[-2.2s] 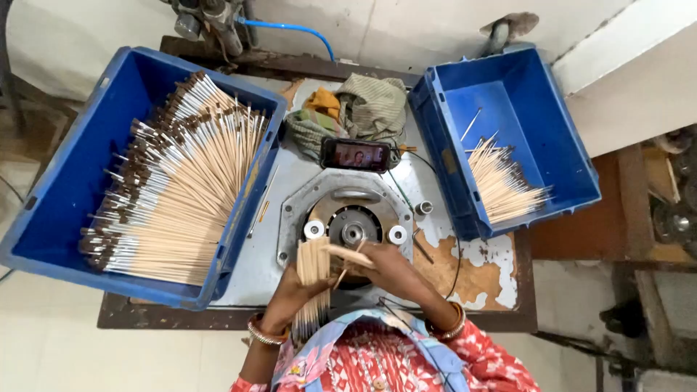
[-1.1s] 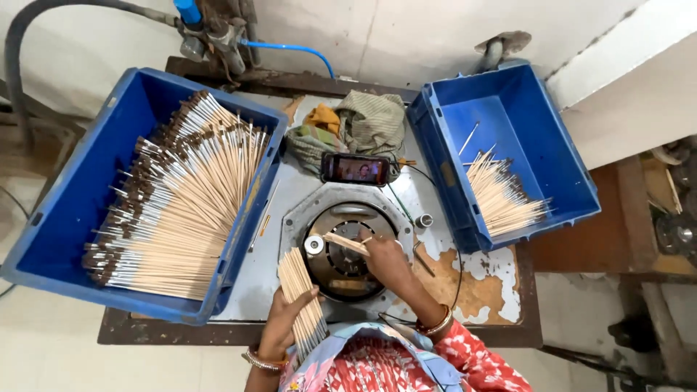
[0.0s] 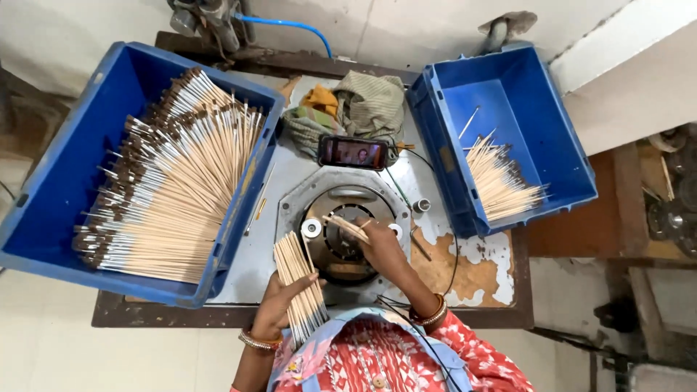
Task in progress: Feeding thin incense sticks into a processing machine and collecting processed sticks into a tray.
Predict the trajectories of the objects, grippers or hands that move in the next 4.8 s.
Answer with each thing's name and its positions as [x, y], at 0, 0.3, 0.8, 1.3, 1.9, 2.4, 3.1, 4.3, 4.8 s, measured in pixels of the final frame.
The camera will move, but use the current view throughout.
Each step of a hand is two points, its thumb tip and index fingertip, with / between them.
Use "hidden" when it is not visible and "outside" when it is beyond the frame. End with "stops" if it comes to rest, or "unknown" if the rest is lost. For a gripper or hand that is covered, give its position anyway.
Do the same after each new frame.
bunch of wooden-handled brushes: [300, 285] [308, 281] [298, 283] [306, 281] [315, 277] [292, 289] [296, 286] [305, 279] [296, 285]
bunch of wooden-handled brushes: [351, 229] [363, 242] [348, 229] [349, 229] [346, 258] [344, 231] [346, 231] [335, 270] [346, 234]
left hand: [313, 278]/[312, 270] [325, 275]/[324, 267] [311, 279]/[311, 268] [317, 270]/[315, 262] [336, 281]/[335, 266] [301, 280]/[302, 272] [302, 275]/[303, 267] [326, 286]/[323, 270] [304, 278]/[306, 271]
right hand: [359, 242]/[356, 222] [360, 259]/[357, 247] [359, 237]/[354, 224] [371, 234]/[362, 222] [346, 269]/[352, 261] [358, 237]/[354, 226] [361, 236]/[358, 225] [344, 272]/[340, 255] [363, 241]/[359, 221]

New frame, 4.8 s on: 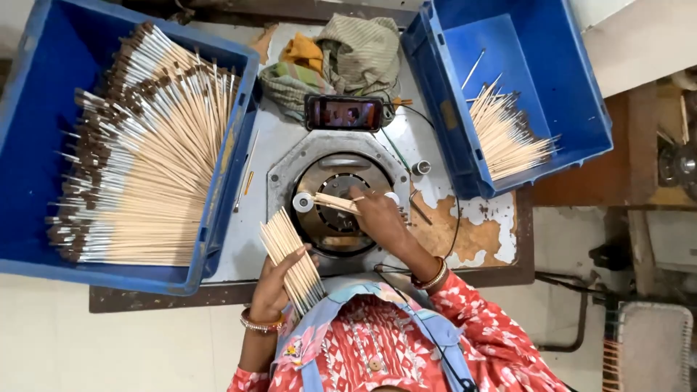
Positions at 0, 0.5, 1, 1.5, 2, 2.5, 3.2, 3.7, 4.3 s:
bunch of wooden-handled brushes: [292, 259] [300, 258] [295, 256] [309, 258] [311, 262] [312, 262] [310, 265] [289, 260] [134, 235]
bunch of wooden-handled brushes: [340, 204] [358, 224] [343, 201] [366, 214] [368, 217] [369, 217] [356, 223] [384, 214] [368, 235]
left hand: [300, 252]/[301, 243] [317, 251]/[313, 234] [313, 258]/[304, 242] [329, 263]/[325, 249] [335, 269]/[326, 251] [334, 269]/[324, 251] [332, 268]/[322, 255] [305, 252]/[298, 243] [155, 220]/[157, 208]
right hand: [359, 209]/[353, 189] [355, 233]/[356, 217] [361, 208]/[356, 187] [352, 230]/[354, 231] [347, 233]/[355, 231] [347, 233]/[355, 234] [340, 241]/[344, 225] [366, 210]/[370, 207] [354, 268]/[355, 260]

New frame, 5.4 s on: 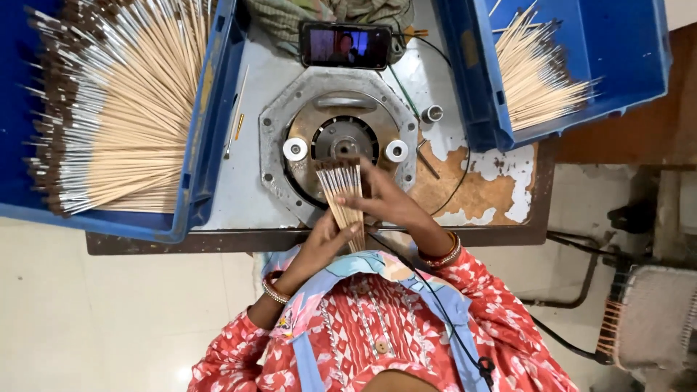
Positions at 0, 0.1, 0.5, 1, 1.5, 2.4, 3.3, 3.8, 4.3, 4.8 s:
bunch of wooden-handled brushes: [344, 201] [341, 201] [349, 198] [352, 198] [355, 202] [353, 204] [356, 206] [351, 206] [360, 197] [360, 199]
right hand: [341, 197]/[335, 170] [345, 211]/[340, 187] [359, 205]/[355, 200] [364, 200]/[360, 201] [358, 209]/[357, 197] [357, 216]/[357, 204] [363, 218]/[364, 200] [360, 216]/[358, 200] [398, 171]/[391, 168] [377, 186]/[380, 186]

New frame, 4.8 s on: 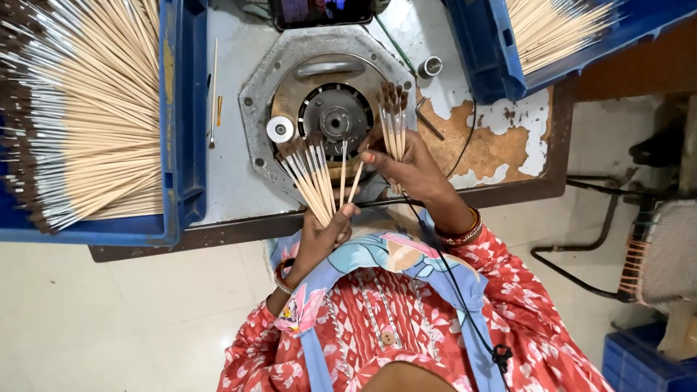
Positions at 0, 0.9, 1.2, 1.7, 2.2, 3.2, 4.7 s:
bunch of wooden-handled brushes: [348, 172] [338, 171] [327, 168] [330, 178] [509, 4] outside hidden
left hand: [349, 205]/[355, 190] [352, 203]/[353, 189] [352, 203]/[350, 192] [318, 192]/[314, 183] [291, 181]/[281, 171] [96, 67]/[95, 40] [136, 130]/[114, 72]
right hand: [365, 156]/[368, 155] [340, 166]/[335, 161] [325, 174]/[327, 140] [320, 192]/[309, 155] [511, 19]/[501, 5] outside outside

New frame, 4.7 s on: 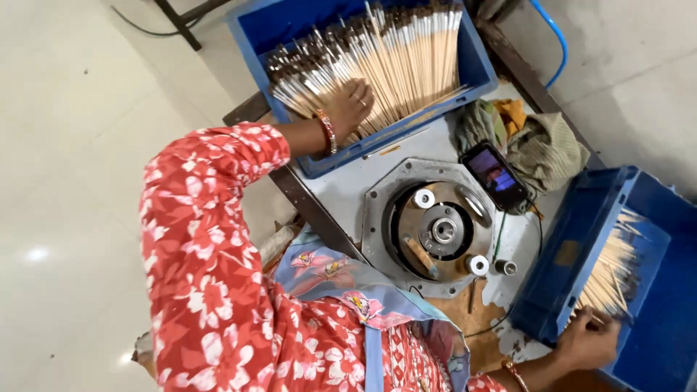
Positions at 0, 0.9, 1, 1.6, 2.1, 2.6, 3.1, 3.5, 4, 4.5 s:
thick bunch of wooden-handled brushes: [343, 107] [368, 105] [399, 90] [314, 60] [384, 256] [386, 248] [361, 238] [361, 239] [382, 242] [364, 239]
small bunch of wooden-handled brushes: hidden hidden hidden hidden hidden hidden [500, 280] [463, 250] [468, 270] [461, 252]
left hand: [340, 119]/[373, 95] [366, 109]/[367, 96] [397, 112]/[403, 82] [320, 31]/[291, 12] [402, 238]/[408, 222] [394, 251]/[405, 229] [382, 219]/[383, 212] [375, 236]/[378, 221] [402, 244]/[406, 223] [378, 238]/[380, 223]
right hand: [585, 313]/[589, 316] [584, 317]/[587, 322] [584, 316]/[587, 322] [583, 311]/[585, 314] [431, 222]/[440, 204] [413, 236]/[429, 214] [534, 288]/[518, 284] [451, 241]/[451, 239] [476, 274]/[467, 271] [448, 247]/[448, 244]

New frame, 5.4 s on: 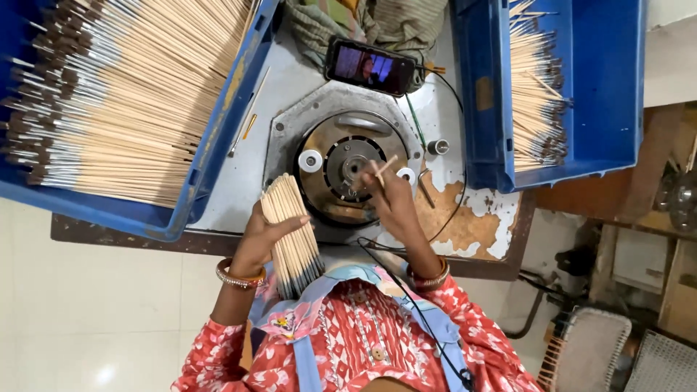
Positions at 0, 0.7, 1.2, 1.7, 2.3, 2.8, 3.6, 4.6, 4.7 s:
thick bunch of wooden-handled brushes: [292, 234] [282, 242] [295, 233] [286, 242] [284, 242] [312, 224] [315, 221] [296, 225] [295, 237]
small bunch of wooden-handled brushes: [381, 172] [360, 174] [405, 201] [365, 176] [361, 173] [334, 221] [334, 218] [370, 167] [354, 170]
left hand: [302, 221]/[295, 201] [292, 230]/[285, 211] [315, 222]/[305, 199] [299, 228]/[291, 210] [284, 212]/[286, 204] [327, 231]/[323, 200] [332, 230]/[329, 200] [314, 216]/[308, 203] [304, 218]/[300, 204]
right hand: [365, 179]/[361, 175] [366, 182]/[368, 163] [396, 201]/[387, 195] [363, 183]/[360, 173] [379, 190]/[377, 167] [351, 227]/[348, 210] [352, 223]/[346, 207] [390, 191]/[387, 174] [373, 186]/[374, 164]

